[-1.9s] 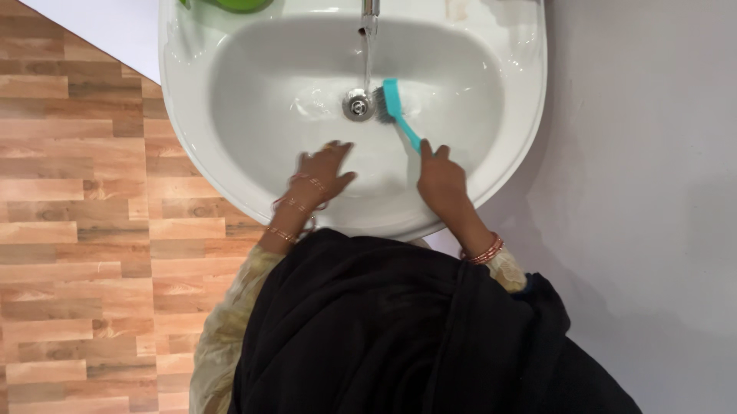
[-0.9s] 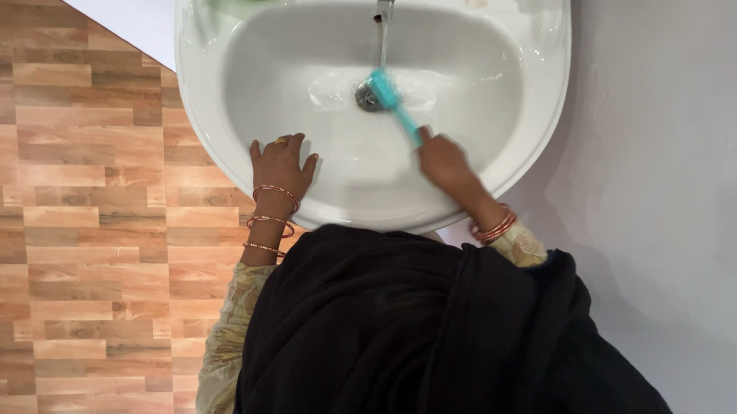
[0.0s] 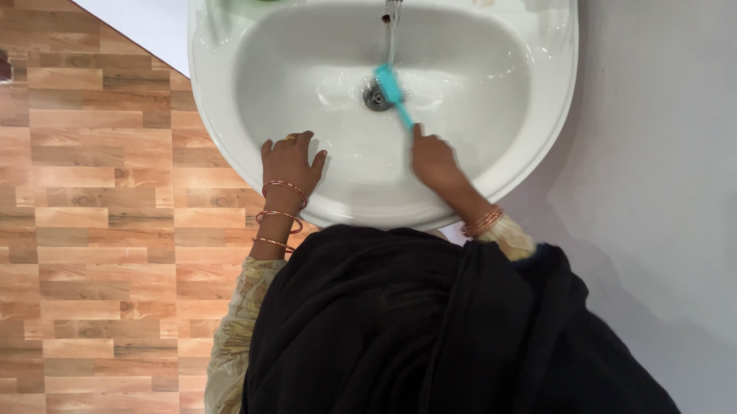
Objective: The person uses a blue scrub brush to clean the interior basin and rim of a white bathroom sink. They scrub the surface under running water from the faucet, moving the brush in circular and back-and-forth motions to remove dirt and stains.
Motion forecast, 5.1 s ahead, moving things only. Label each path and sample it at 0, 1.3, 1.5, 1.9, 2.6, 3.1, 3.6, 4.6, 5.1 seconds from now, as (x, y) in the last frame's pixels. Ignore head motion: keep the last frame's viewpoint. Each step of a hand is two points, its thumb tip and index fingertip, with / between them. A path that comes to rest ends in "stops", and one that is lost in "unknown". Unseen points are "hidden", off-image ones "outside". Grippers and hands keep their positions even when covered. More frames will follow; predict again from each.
blue scrub brush: (396, 98) (356, 118) (344, 128) (368, 142) (395, 83) (353, 93) (375, 108) (359, 96) (409, 93)
left hand: (322, 153)/(309, 135) (315, 156)/(305, 138) (312, 154)/(303, 140) stops
right hand: (411, 149)/(419, 128) (380, 170)/(383, 148) (385, 172)/(385, 149) (404, 176)/(406, 159) (395, 144)/(406, 119) (361, 146)/(371, 122) (387, 165)/(392, 142) (378, 148)/(384, 133) (413, 139)/(424, 131)

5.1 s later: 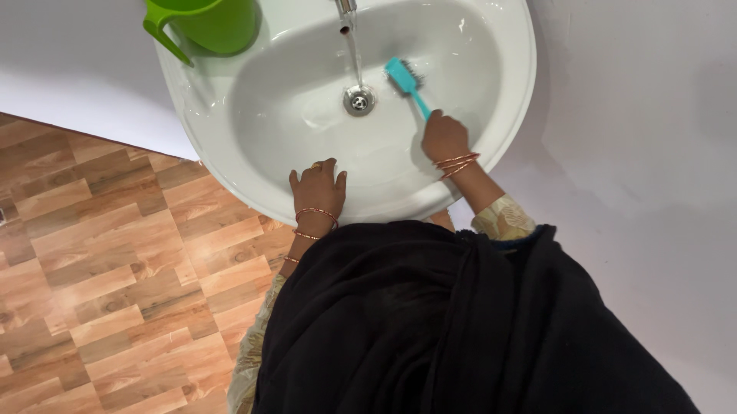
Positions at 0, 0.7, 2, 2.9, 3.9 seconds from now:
blue scrub brush: (411, 91) (337, 116) (352, 94) (356, 110) (362, 173)
left hand: (343, 172)/(333, 161) (362, 153)/(362, 117) (323, 134)/(314, 99) (305, 129)/(310, 103) (320, 135)/(319, 114)
right hand: (427, 130)/(435, 120) (372, 151)/(377, 135) (359, 150)/(348, 126) (372, 148)/(357, 125) (413, 201)/(385, 179)

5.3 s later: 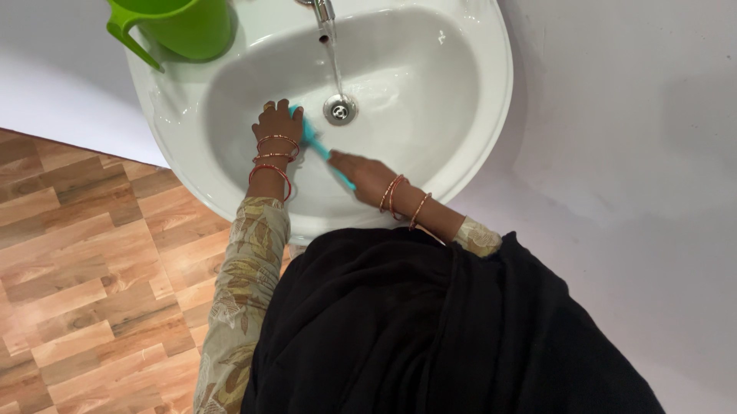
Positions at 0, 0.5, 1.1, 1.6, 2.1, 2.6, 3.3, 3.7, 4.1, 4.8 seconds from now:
blue scrub brush: (318, 146) (318, 166) (347, 152) (362, 112) (385, 96) (401, 99) (335, 129) (387, 103) (365, 126) (344, 121)
right hand: (361, 173)/(338, 152) (365, 190)/(337, 172) (383, 180)/(360, 161) (372, 160)/(360, 143) (379, 154)/(373, 136) (384, 156)/(381, 138) (365, 167)/(345, 144) (389, 158)/(375, 135) (386, 167)/(366, 147) (372, 161)/(351, 140)

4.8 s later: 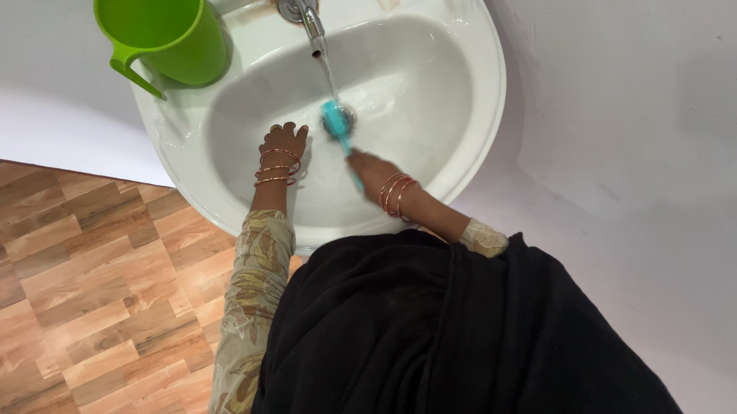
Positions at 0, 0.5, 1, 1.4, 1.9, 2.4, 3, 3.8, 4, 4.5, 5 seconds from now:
blue scrub brush: (343, 138) (337, 142) (336, 138) (351, 151) (350, 171) (333, 149) (319, 169) (349, 170) (347, 178) (338, 158) (334, 144)
right hand: (373, 174)/(351, 156) (370, 176)/(352, 157) (367, 177)/(351, 161) (376, 187)/(359, 171) (392, 195)/(364, 177) (369, 185)/(346, 167) (360, 196)/(330, 176) (386, 201)/(360, 180) (395, 201)/(365, 182) (380, 188)/(355, 170) (369, 176)/(351, 158)

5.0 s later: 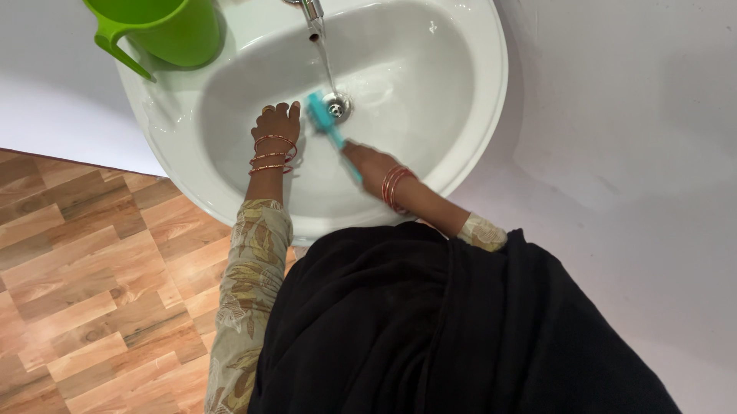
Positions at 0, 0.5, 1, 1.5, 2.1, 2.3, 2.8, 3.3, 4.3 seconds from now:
blue scrub brush: (333, 131) (310, 160) (335, 143) (327, 84) (338, 95) (353, 67) (365, 43) (391, 77) (387, 68)
left hand: (295, 105)/(285, 110) (285, 97)/(272, 93) (282, 95)/(270, 93) (276, 83)/(266, 78) (268, 71)/(261, 63) (273, 77)/(269, 72) (274, 91)/(270, 90) (304, 111)/(297, 113) (310, 115)/(303, 119)
right hand: (368, 165)/(350, 146) (344, 177)/(318, 155) (363, 174)/(351, 152) (384, 105)/(374, 88) (387, 102)/(375, 89) (408, 94)/(399, 78) (427, 74)/(417, 53) (432, 83)/(420, 67) (438, 77)/(422, 62)

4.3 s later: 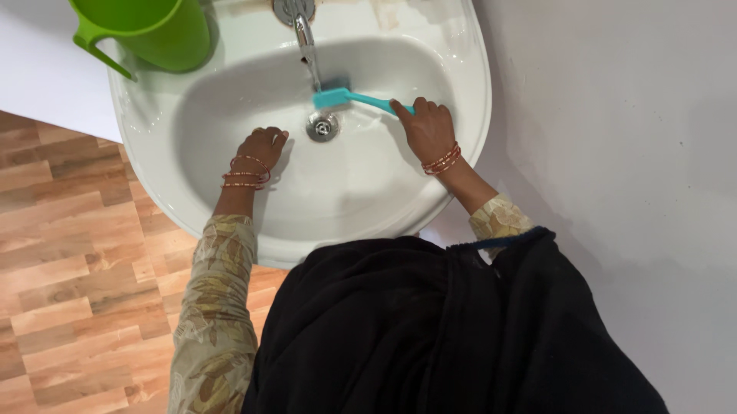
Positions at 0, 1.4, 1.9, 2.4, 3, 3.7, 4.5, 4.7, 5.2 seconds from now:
blue scrub brush: (359, 99) (353, 89) (361, 97) (355, 89) (363, 109) (323, 160) (316, 170) (350, 147) (354, 141)
left hand: (283, 132)/(278, 133) (283, 133)/(278, 135) (284, 132)/(279, 133) (282, 133)/(278, 135) (281, 130)/(276, 132) (243, 110)/(243, 110) (239, 149)/(224, 136) (246, 191)/(222, 174) (242, 190)/(236, 180)
right hand: (410, 113)/(395, 97) (410, 111)/(396, 96) (410, 114)/(397, 99) (409, 112)/(397, 97) (403, 126)/(395, 111) (358, 186)/(353, 168) (362, 200)/(353, 177) (390, 179)/(382, 156) (383, 179)/(376, 157)

